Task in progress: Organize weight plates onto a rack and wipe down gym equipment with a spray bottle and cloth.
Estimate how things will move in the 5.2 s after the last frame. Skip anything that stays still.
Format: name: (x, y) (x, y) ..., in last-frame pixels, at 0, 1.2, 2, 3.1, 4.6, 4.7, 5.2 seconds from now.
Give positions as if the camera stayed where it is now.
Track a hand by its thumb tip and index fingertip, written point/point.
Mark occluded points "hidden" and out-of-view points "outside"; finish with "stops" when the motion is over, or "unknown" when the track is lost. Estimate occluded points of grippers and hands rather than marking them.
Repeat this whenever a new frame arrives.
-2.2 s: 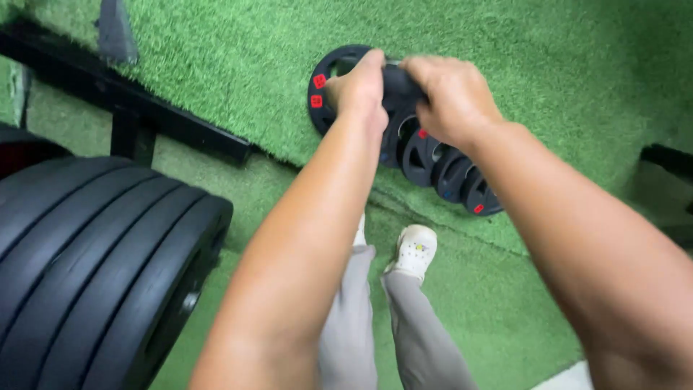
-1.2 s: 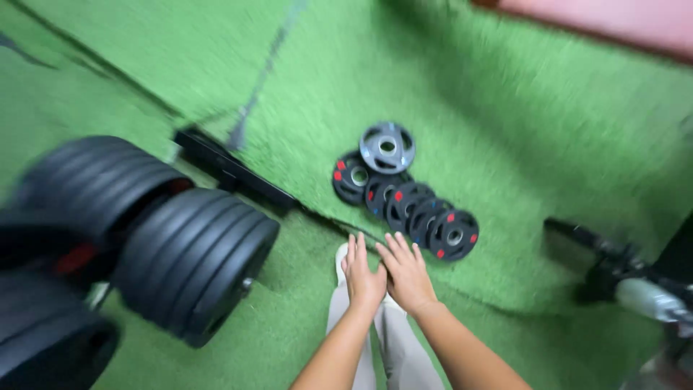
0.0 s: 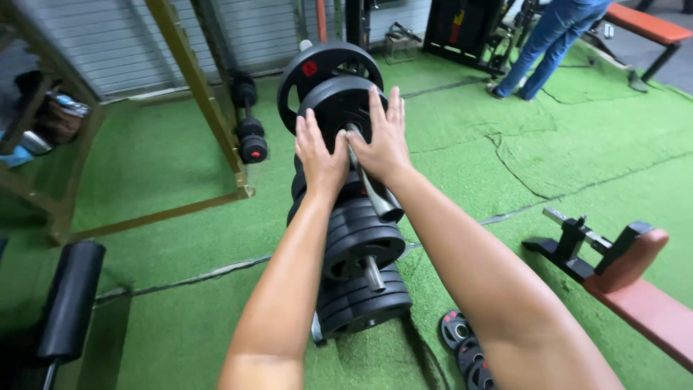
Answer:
black weight plate with red labels: (344, 117) (376, 176) outside (531, 384) (528, 372) stops
left hand: (345, 134)/(309, 109) (357, 194)/(335, 183) outside/(618, 384) (541, 384)/(544, 383) (552, 336)/(554, 305) (546, 309)/(545, 275) (438, 168)/(431, 127)
right hand: (348, 136)/(378, 86) (394, 174)/(400, 140) outside/(626, 389) outside/(547, 388) (557, 334)/(560, 300) (548, 306)/(549, 270) (440, 157)/(437, 118)

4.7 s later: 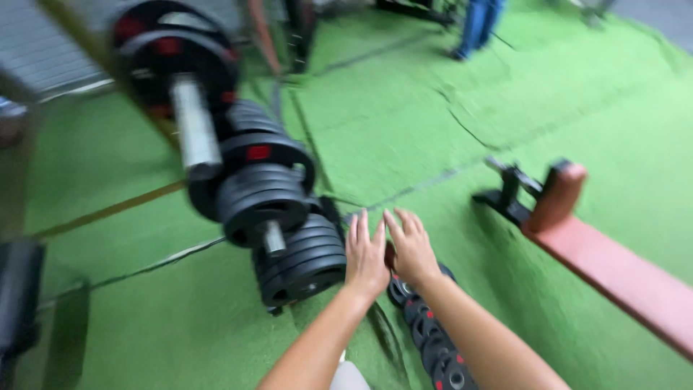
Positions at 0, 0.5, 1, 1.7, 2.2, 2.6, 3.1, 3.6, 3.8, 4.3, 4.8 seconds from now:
black weight plate with red labels: (177, 78) (177, 78) (185, 79) (206, 146) (319, 265) (423, 370) outside (474, 359) (487, 360) (490, 354) (490, 354)
left hand: (384, 252)/(381, 218) (207, 118)/(173, 74) (155, 81)/(129, 73) (140, 123)/(135, 123) (296, 263)/(284, 243) (426, 361)/(419, 354) (441, 387)/(433, 382) (493, 361)/(484, 354) (494, 360)/(490, 341) (455, 352)/(455, 334) (429, 346)/(440, 316)
right hand: (391, 249)/(388, 213) (205, 106)/(177, 63) (190, 35)/(211, 20) (242, 117)/(249, 108) (368, 236)/(364, 222) (450, 352)/(454, 339) outside/(465, 386) (476, 375)/(490, 362) (486, 367)/(500, 354) (459, 351)/(467, 342) (436, 350)/(448, 324)

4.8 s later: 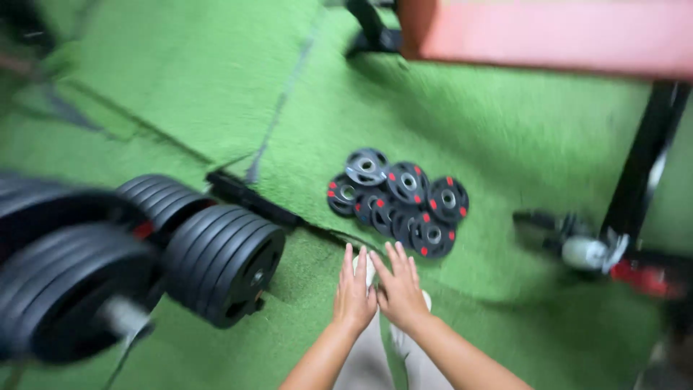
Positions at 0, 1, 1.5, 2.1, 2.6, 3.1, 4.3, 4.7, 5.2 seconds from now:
translucent spray bottle: (590, 252) (590, 252) (590, 252) (590, 252) (582, 244) outside outside outside outside
left hand: (372, 287)/(362, 251) outside/(319, 360) (557, 367)/(591, 331) (607, 274)/(617, 245) (581, 282)/(587, 242) outside outside outside outside
right hand: (379, 287)/(374, 254) outside/(330, 365) (561, 368)/(595, 338) (591, 263)/(625, 250) (596, 251)/(609, 243) outside outside outside outside

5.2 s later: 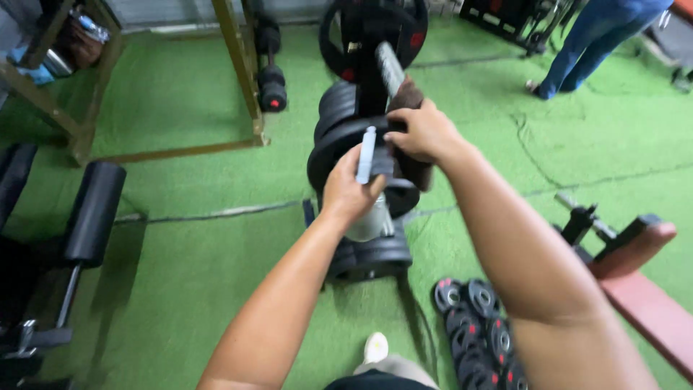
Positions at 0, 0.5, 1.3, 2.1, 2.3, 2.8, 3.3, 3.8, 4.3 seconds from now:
translucent spray bottle: (368, 200) (363, 149) (346, 99) (299, 122) (303, 100) (308, 78) (312, 98) (304, 103) (307, 123)
dark brown cloth: (410, 132) (378, 70) (395, 55) (431, 153) (424, 75) (416, 31) (363, 58) (374, 42) (409, 147)
left hand: (384, 180)/(368, 145) (376, 114)/(368, 88) (358, 81)/(367, 66) (310, 98)/(319, 79) (314, 77)/(320, 53) (313, 59)/(331, 38) (316, 78)/(333, 69) (310, 81)/(330, 70) (314, 106)/(335, 97)
right hand: (387, 140)/(389, 118) (372, 58)/(379, 34) (385, 57)/(404, 47) (440, 149)/(447, 126) (437, 62)/(446, 38) (412, 18)/(431, 19) (347, 78)/(354, 54) (359, 55)/(371, 18) (380, 156)/(394, 132)

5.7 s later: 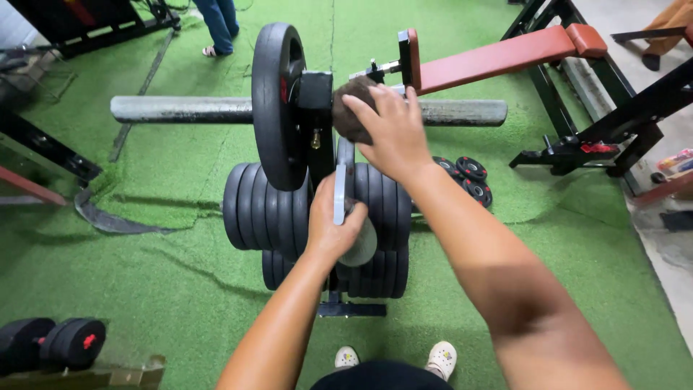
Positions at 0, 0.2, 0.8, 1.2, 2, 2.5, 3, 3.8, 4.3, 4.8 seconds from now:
translucent spray bottle: (353, 225) (346, 241) (403, 224) (427, 234) (427, 271) (391, 185) (381, 175) outside outside outside
dark brown cloth: (357, 108) (439, 109) (403, 111) (450, 117) (511, 111) (441, 56) (332, 103) outside outside outside
left hand: (359, 205)/(347, 171) (353, 219)/(343, 187) (404, 204)/(391, 175) (421, 214)/(397, 191) (423, 253)/(397, 228) (402, 152)/(361, 112) (387, 147)/(340, 136) outside outside outside
right hand: (360, 149)/(350, 98) (436, 145)/(437, 99) (408, 137)/(396, 97) (444, 127)/(428, 90) (506, 121)/(489, 81) (450, 30)/(411, 10) (349, 113)/(316, 81) outside outside outside

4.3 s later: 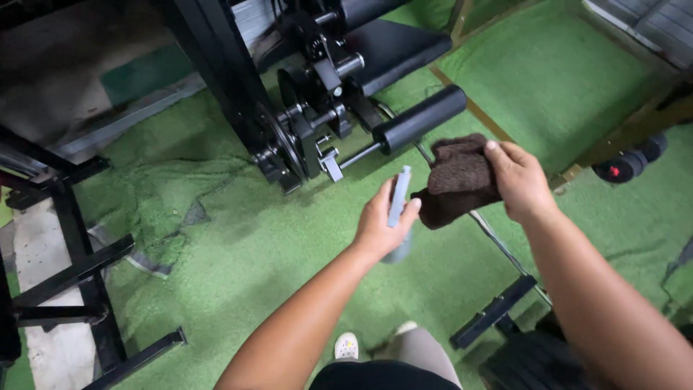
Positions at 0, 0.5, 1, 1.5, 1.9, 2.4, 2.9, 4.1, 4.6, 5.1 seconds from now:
translucent spray bottle: (396, 225) (381, 109) outside outside outside outside outside hidden hidden hidden
dark brown cloth: (459, 180) (416, 96) (373, 27) (347, 38) (339, 22) (345, 24) (345, 13) hidden hidden hidden
left hand: (418, 206)/(406, 180) (391, 111)/(370, 73) outside outside outside outside outside outside outside outside
right hand: (491, 144)/(480, 146) (434, 83)/(436, 54) (366, 29)/(370, 19) (345, 62)/(350, 46) (332, 48)/(326, 34) (338, 51)/(328, 36) (344, 52)/(336, 22) outside outside outside

